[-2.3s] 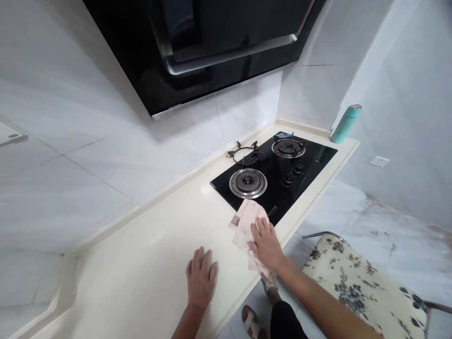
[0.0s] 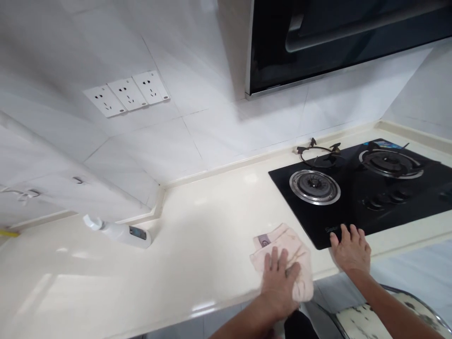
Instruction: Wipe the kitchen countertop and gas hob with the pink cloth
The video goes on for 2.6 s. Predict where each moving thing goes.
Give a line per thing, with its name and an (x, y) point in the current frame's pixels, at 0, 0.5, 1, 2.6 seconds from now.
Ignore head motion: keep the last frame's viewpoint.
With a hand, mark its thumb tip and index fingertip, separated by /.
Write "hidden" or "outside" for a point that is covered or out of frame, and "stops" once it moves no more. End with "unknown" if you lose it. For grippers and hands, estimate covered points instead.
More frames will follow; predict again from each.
pink cloth: (282, 261) (205, 286) hidden (189, 263)
left hand: (303, 308)/(296, 264) (201, 321)/(213, 290) unknown

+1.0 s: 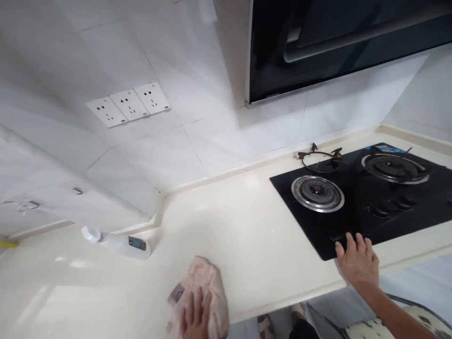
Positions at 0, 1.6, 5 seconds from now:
pink cloth: hidden (190, 274) (297, 181)
right hand: (339, 244)/(349, 234) (338, 242)/(347, 233) (287, 174)/(293, 171)

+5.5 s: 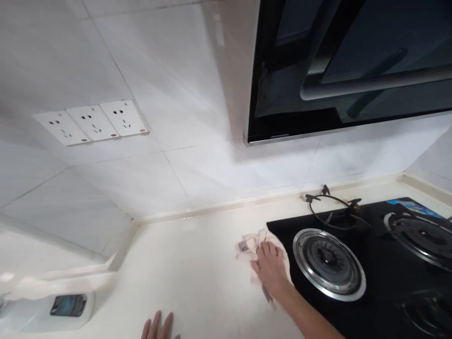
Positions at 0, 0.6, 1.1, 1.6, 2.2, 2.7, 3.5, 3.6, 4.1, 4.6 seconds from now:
pink cloth: (263, 261) (259, 261) (190, 292) (256, 261) (206, 317) (210, 321) (209, 310) (207, 310) (187, 302) (192, 299)
right hand: (257, 260)/(258, 251) (250, 256)/(251, 244) (177, 304)/(179, 279) (250, 258)/(248, 247) (213, 300)/(208, 289) (256, 267)/(263, 250) stops

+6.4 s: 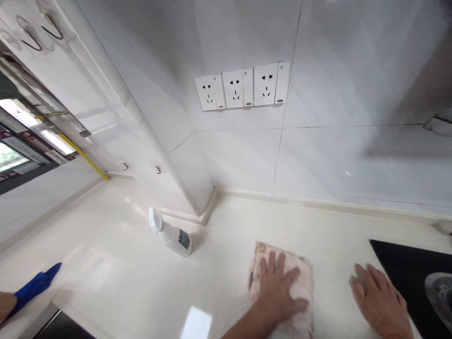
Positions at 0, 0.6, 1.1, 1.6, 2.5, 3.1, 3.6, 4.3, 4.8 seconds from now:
pink cloth: (281, 286) (214, 265) (174, 334) (253, 257) (198, 295) (293, 264) (264, 282) (286, 238) (284, 242)
left hand: (302, 309)/(295, 271) (226, 263)/(220, 245) outside/(181, 314) (273, 276)/(264, 256) (214, 281)/(202, 268) (316, 278)/(306, 250) (276, 299)/(277, 272) (307, 253)/(301, 238) (299, 252)/(293, 232)

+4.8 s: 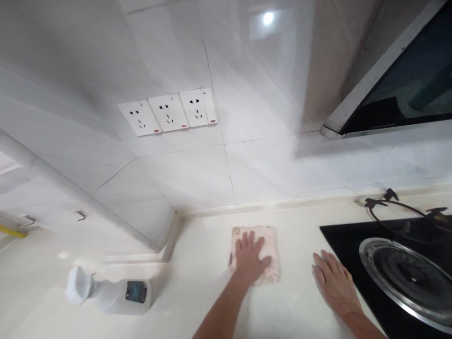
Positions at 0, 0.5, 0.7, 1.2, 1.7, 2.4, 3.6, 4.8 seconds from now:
pink cloth: (255, 254) (189, 277) (214, 288) (287, 304) (286, 303) (300, 228) (267, 276) (336, 243)
left hand: (268, 261)/(261, 241) (200, 268)/(189, 255) (227, 285)/(217, 266) (296, 318)/(286, 284) (225, 314)/(224, 291) (225, 313)/(223, 290) (224, 310)/(221, 288) unknown
right hand: (316, 267)/(314, 255) (316, 268)/(314, 256) (316, 268)/(314, 255) (317, 267)/(314, 255) (306, 276)/(302, 259) (299, 227)/(294, 220) (260, 298)/(259, 274) (335, 248)/(334, 238)

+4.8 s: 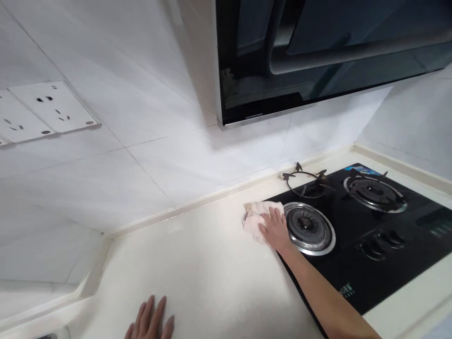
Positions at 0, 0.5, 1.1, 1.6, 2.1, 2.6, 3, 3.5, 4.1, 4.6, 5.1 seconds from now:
pink cloth: (263, 220) (303, 299) (251, 262) (251, 251) outside (245, 311) (293, 288) (341, 276) outside outside outside
right hand: (261, 225)/(262, 216) (308, 318)/(304, 300) (251, 272)/(249, 259) (247, 259)/(243, 245) outside (252, 318)/(244, 308) (298, 301)/(291, 286) (336, 286)/(342, 274) outside (276, 314)/(274, 292) (278, 317)/(277, 294)

